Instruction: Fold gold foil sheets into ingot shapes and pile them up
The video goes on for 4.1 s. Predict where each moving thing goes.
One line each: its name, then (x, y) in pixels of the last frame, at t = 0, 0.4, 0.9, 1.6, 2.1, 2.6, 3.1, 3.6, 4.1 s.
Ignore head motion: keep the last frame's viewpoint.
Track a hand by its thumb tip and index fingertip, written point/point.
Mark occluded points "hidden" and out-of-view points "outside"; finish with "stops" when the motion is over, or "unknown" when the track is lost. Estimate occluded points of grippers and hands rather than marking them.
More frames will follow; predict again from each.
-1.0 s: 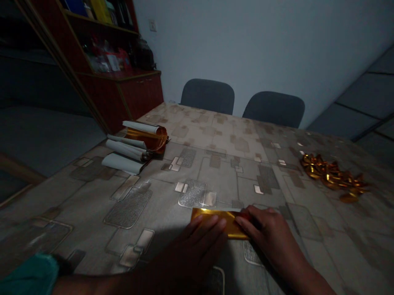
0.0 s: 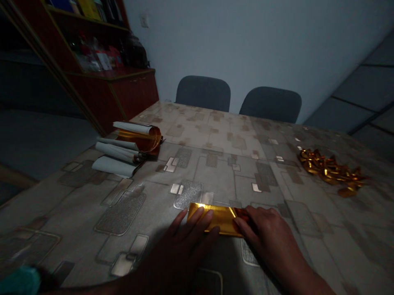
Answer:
left hand: (204, 291)/(219, 232) (202, 294)/(221, 234) (203, 288)/(219, 232) (199, 281)/(221, 230) (198, 288)/(217, 232) (181, 269)/(208, 235) (189, 272)/(209, 229) (196, 270)/(220, 235) (188, 260)/(215, 232)
right hand: (238, 219)/(242, 225) (238, 219)/(242, 224) (238, 218)/(241, 223) (233, 234)/(222, 237) (241, 246)/(228, 243) (257, 251)/(235, 246) (255, 252)/(236, 251) (246, 238)/(242, 248) (244, 232)/(228, 214)

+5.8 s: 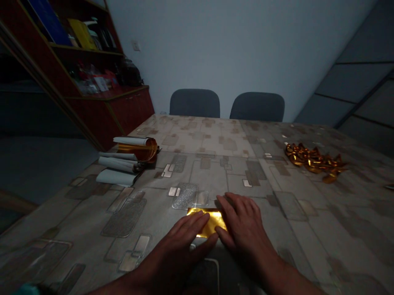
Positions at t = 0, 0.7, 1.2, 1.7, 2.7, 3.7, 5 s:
folded gold foil sheet: (213, 223) (214, 223) (216, 228) (215, 228) (216, 224) (222, 220) (222, 223)
left hand: (201, 292)/(219, 238) (176, 271)/(199, 235) (185, 289)/(210, 248) (182, 252)/(191, 243) (195, 238)/(199, 240) (210, 232)/(206, 239) (201, 223)/(201, 226)
right hand: (222, 221)/(218, 200) (240, 228)/(242, 195) (236, 237)/(221, 220) (234, 239)/(224, 233) (220, 234)/(212, 237) (224, 229)/(219, 233) (221, 226)/(227, 233)

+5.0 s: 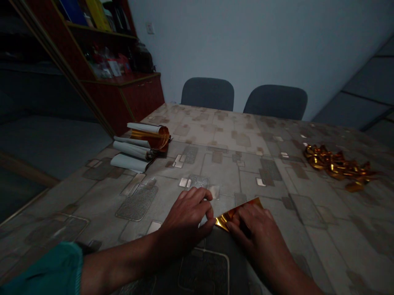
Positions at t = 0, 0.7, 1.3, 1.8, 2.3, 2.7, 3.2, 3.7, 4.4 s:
folded gold foil sheet: (232, 219) (232, 218) (232, 217) (238, 217) (235, 223) (229, 224) (229, 224) (230, 225) (236, 228)
left hand: (210, 216)/(210, 219) (208, 214)/(208, 217) (220, 223)/(224, 220) (215, 225)/(224, 221) (212, 217)/(223, 214) (207, 259)/(226, 229) (197, 261)/(229, 239) (194, 260)/(229, 242) (196, 268)/(228, 239)
right hand: (230, 222)/(236, 230) (231, 219)/(231, 221) (231, 225)/(230, 215) (252, 249)/(228, 230) (232, 269)/(218, 229) (234, 246)/(218, 238) (226, 235)/(218, 221) (227, 232)/(218, 214) (253, 206)/(244, 202)

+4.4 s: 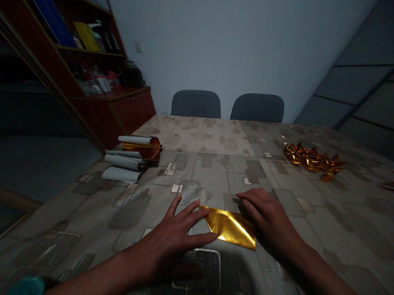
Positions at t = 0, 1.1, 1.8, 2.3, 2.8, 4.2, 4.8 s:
folded gold foil sheet: (227, 226) (225, 221) (221, 218) (219, 231) (212, 239) (213, 232) (211, 232)
left hand: (192, 272)/(219, 237) (213, 215)/(222, 201) (210, 219)/(213, 211) (200, 227)/(212, 214) (197, 229)/(216, 215) (204, 270)/(209, 236) (208, 252)/(215, 231)
right hand: (241, 203)/(233, 201) (230, 219)/(228, 212) (231, 217)/(227, 212) (237, 219)/(222, 203) (226, 229)/(207, 214) (216, 243)/(221, 248) (213, 234)/(216, 242)

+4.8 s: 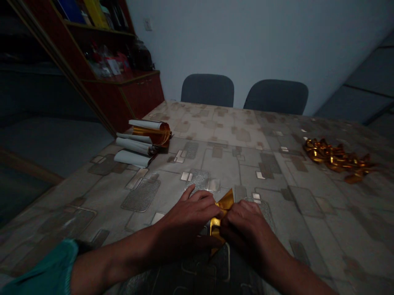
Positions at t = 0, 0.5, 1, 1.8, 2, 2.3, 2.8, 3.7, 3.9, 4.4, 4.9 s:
left hand: (216, 240)/(224, 222) (218, 248)/(227, 219) (215, 248)/(227, 213) (215, 249)/(221, 223) (217, 247)/(222, 226) (217, 247)/(217, 235) (214, 253)/(219, 236) (218, 249)/(217, 236) (221, 234)/(220, 229) (225, 231)/(233, 203) (223, 210)/(225, 219)
right hand: (222, 224)/(225, 232) (220, 220)/(224, 229) (219, 217)/(222, 226) (231, 253)/(222, 249) (236, 245)/(228, 241) (240, 242)/(229, 238) (241, 240)/(231, 233) (231, 235)/(235, 229) (238, 208)/(236, 206) (237, 204)/(239, 205) (232, 212)/(236, 211)

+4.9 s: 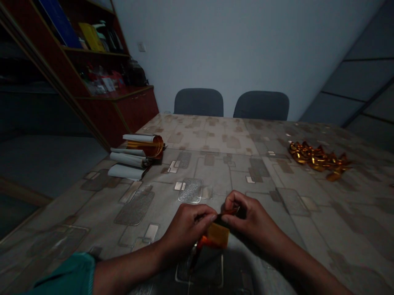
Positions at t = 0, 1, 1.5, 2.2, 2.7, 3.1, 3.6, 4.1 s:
folded gold foil sheet: (212, 234) (208, 218) (210, 214) (209, 208) (214, 207) (215, 203) (214, 199) (215, 199)
left hand: (216, 216)/(218, 225) (208, 200)/(209, 206) (206, 196)/(199, 197) (206, 196)/(205, 195) (215, 208)/(212, 197) (216, 216)/(211, 194) (216, 211)/(210, 190) (216, 212)/(212, 189)
right hand: (224, 218)/(227, 216) (239, 195)/(235, 191) (217, 226)/(222, 213) (224, 219)/(217, 210) (221, 219)/(221, 218) (221, 213)/(225, 199) (222, 207)/(222, 198) (216, 216)/(215, 196)

